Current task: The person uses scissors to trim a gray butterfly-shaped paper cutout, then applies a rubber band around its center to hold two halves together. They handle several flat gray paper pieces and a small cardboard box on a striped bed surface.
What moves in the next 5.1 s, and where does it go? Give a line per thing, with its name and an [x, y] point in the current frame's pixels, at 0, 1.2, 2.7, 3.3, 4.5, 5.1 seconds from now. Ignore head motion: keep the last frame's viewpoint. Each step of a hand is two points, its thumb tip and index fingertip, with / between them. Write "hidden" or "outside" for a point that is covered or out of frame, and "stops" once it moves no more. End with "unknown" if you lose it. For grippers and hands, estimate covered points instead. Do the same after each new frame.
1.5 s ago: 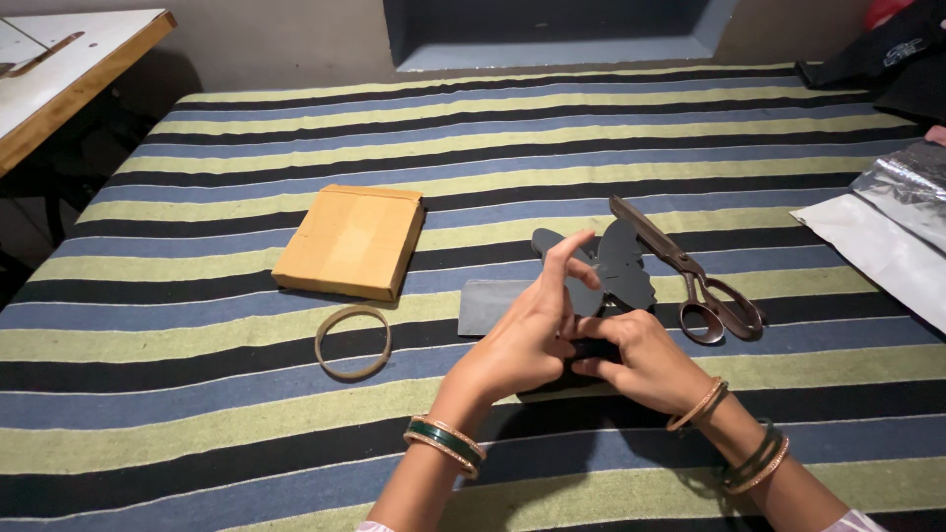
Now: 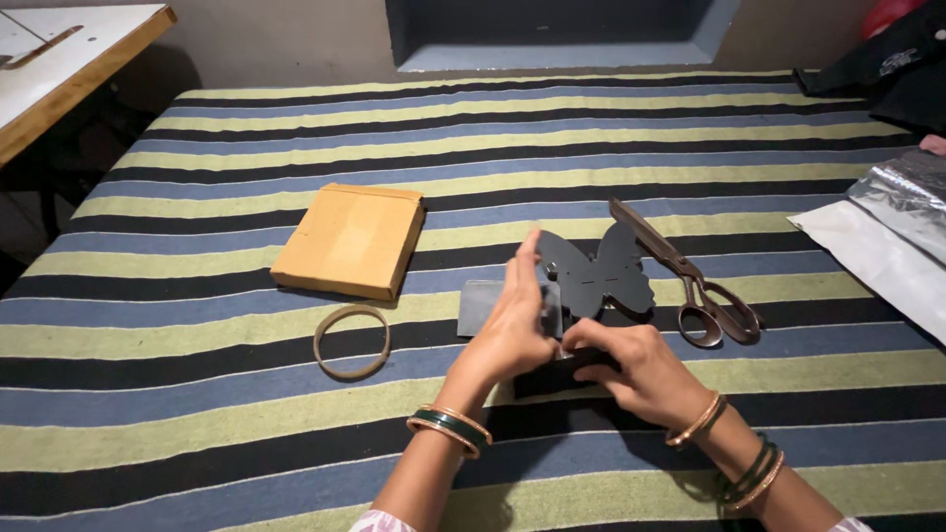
black rectangular flat piece: [573, 371] [610, 295] [595, 298] [592, 300] [602, 313] [601, 311]
left hand: [563, 334]/[540, 217] [550, 285]/[525, 230] [558, 305]/[520, 259] [564, 312]/[538, 257] [590, 328]/[554, 259] [588, 334]/[556, 262]
right hand: [581, 374]/[572, 341] [619, 293]/[613, 269] [603, 305]/[599, 270] [600, 307]/[595, 285] [597, 324]/[590, 319] [603, 313]/[583, 304]

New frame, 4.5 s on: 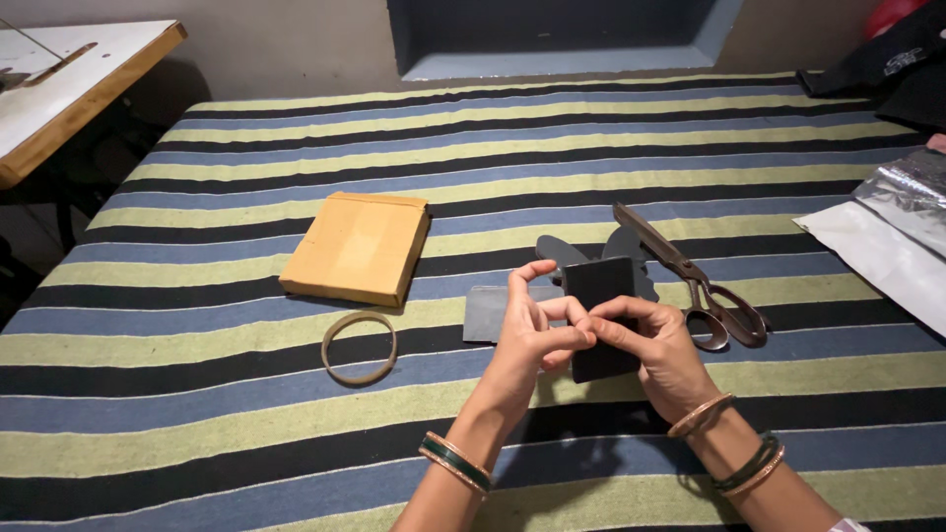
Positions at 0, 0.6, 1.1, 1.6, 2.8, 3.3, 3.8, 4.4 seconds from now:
left hand: [591, 333]/[554, 265] [589, 339]/[556, 268] [584, 333]/[559, 276] [588, 334]/[558, 277] [571, 311]/[509, 235] [558, 307]/[486, 245] [558, 309]/[486, 255] [526, 282]/[452, 252]
right hand: [598, 329]/[592, 324] [604, 318]/[584, 309] [594, 329]/[588, 320] [593, 331]/[595, 321] [589, 324]/[588, 321] [600, 313]/[594, 292] [591, 320]/[586, 300] [603, 310]/[638, 246]

